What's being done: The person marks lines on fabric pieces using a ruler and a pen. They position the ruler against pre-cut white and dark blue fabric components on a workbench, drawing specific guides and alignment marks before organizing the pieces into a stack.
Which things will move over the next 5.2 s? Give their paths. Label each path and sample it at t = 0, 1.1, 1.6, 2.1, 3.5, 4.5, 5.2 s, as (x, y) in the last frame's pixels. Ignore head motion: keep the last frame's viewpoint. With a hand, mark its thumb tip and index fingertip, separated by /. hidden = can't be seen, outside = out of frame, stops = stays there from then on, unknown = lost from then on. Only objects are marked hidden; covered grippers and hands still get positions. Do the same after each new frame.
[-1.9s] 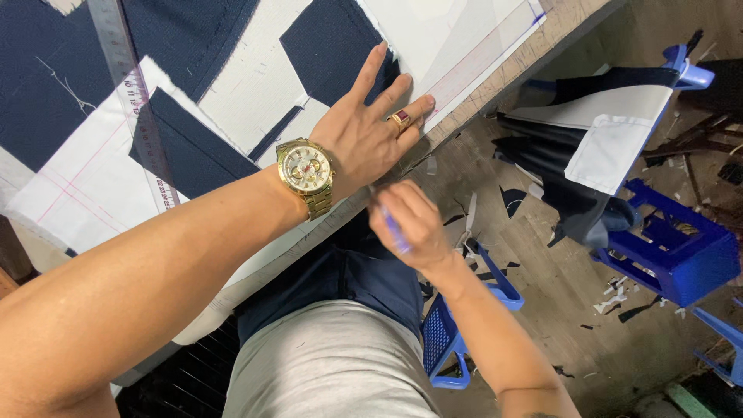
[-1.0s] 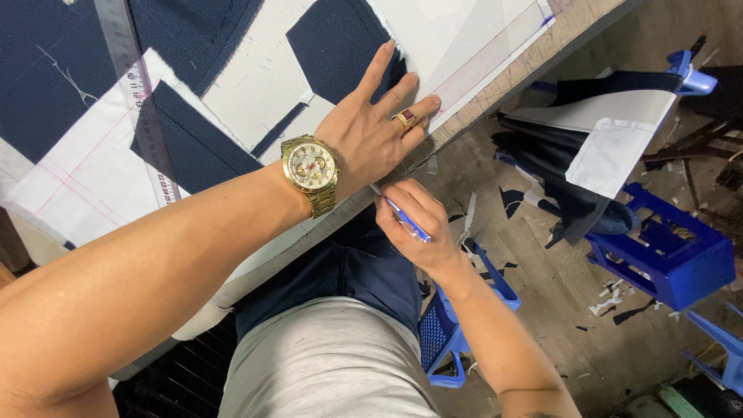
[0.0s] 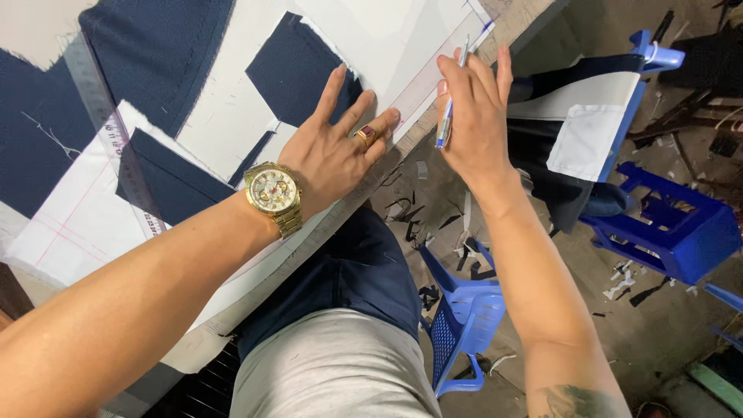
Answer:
blue ballpoint pen: (452, 95) (425, 180) (450, 143) (501, 96) (501, 86) (519, 60) (501, 72)
long clear curved ruler: (348, 166) (367, 149) (368, 149) (365, 149) (378, 139) stops
left hand: (356, 171)/(394, 136) (384, 139)/(434, 79) (384, 136)/(434, 81) (388, 133)/(433, 80) (437, 84)/(469, 44) stops
right hand: (444, 82)/(437, 69) (401, 172)/(398, 168) (427, 128)/(427, 117) (471, 78)/(468, 72) (480, 75)/(480, 68) (505, 47)/(503, 39) (472, 73)/(467, 97)

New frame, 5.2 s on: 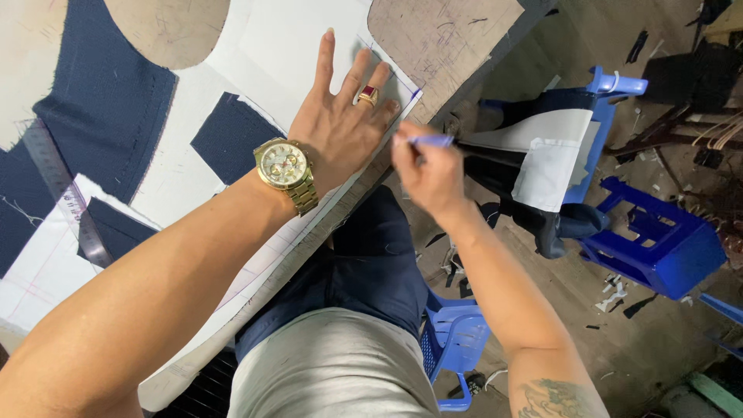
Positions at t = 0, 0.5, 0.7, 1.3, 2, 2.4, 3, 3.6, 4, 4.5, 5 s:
blue ballpoint pen: (423, 139) (524, 92) (521, 78) outside (472, 43) (469, 45) (469, 50) (466, 53) (466, 53) (464, 57) (462, 59)
long clear curved ruler: (319, 197) (331, 185) (305, 180) (334, 159) (375, 141) (379, 135) stops
left hand: (371, 148)/(398, 109) (350, 189)/(321, 181) (322, 127)/(313, 104) (272, 256)/(299, 241) (343, 204)/(361, 176) (345, 193)/(362, 168) (335, 193)/(357, 165) (344, 196)/(364, 166) stops
right hand: (395, 142)/(396, 160) (506, 78)/(515, 64) (507, 58)/(513, 39) outside (452, 33)/(461, 14) (451, 34)/(457, 20) (451, 36)/(458, 23) (446, 36)/(457, 28) stops

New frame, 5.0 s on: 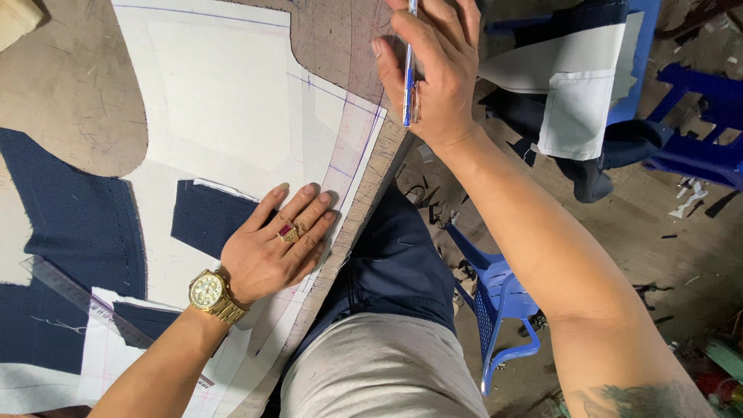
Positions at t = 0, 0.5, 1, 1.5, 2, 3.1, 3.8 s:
left hand: (327, 244)/(335, 211) (348, 194)/(357, 180) (344, 190)/(356, 163) (343, 192)/(356, 163) (345, 192)/(356, 163) (346, 189)/(356, 162) (345, 159)/(352, 144)

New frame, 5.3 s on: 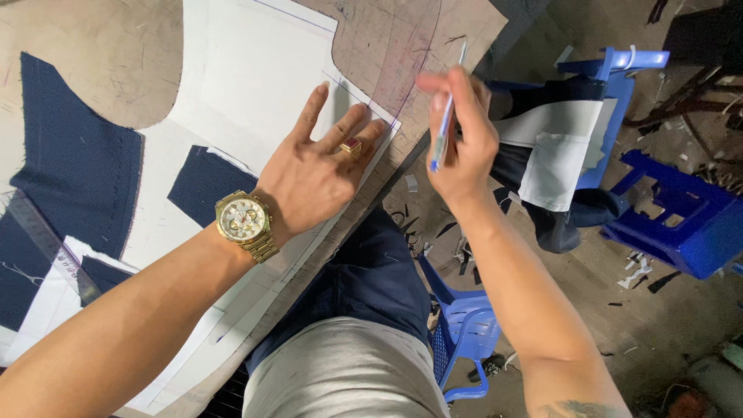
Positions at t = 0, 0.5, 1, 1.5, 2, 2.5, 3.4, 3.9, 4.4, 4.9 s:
blue ballpoint pen: (448, 109) (443, 156) (439, 144) (395, 209) (415, 176) (413, 223) (411, 98) (397, 105) (412, 106) (439, 115)
long clear curved ruler: (346, 176) (347, 181) (348, 177) (345, 176) (344, 177) (337, 187) (203, 206) (191, 194) stops
left hand: (351, 167)/(374, 154) (353, 162)/(373, 148) (353, 163)/(378, 145) (356, 160)/(369, 146) (353, 166)/(372, 148) (327, 189)/(342, 171) (104, 217)/(93, 206) outside outside (200, 92)/(216, 50)
right hand: (439, 100)/(456, 69) (418, 144)/(416, 138) (411, 138)/(414, 122) (371, 197)/(374, 191) (385, 176)/(384, 168) (387, 222)/(384, 208) (387, 89)/(396, 57) (377, 95)/(390, 61) (395, 94)/(406, 63) (425, 95)/(424, 78)

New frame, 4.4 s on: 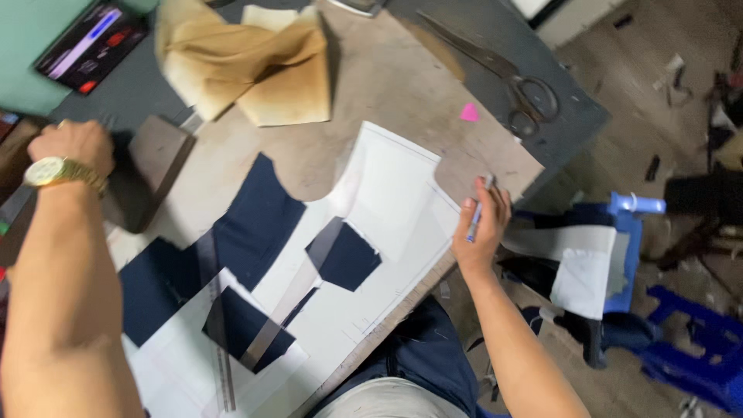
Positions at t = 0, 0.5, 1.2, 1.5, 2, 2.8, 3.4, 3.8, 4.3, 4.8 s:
blue ballpoint pen: (479, 209) (496, 217) stops
left hand: (103, 156)/(95, 145) (354, 186)/(372, 166) (449, 241)/(466, 226) (450, 241)/(466, 224) (451, 240)/(464, 228) (454, 238)/(464, 227) stops
right hand: (470, 201)/(476, 185) (487, 204)/(487, 194) (482, 216)/(490, 205) (466, 224)/(488, 207) stops

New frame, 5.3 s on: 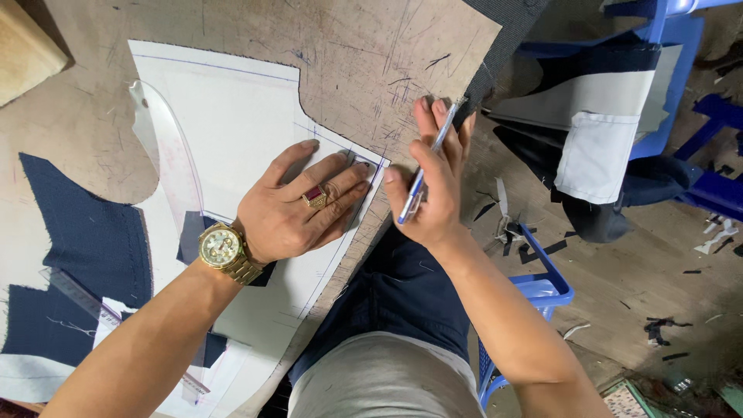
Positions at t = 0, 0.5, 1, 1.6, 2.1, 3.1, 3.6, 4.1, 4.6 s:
blue ballpoint pen: (427, 164) (426, 167) (429, 171) (433, 180) stops
right hand: (391, 171)/(401, 148) (389, 158)/(385, 170) (394, 161)/(395, 182) (402, 166)/(393, 182) stops

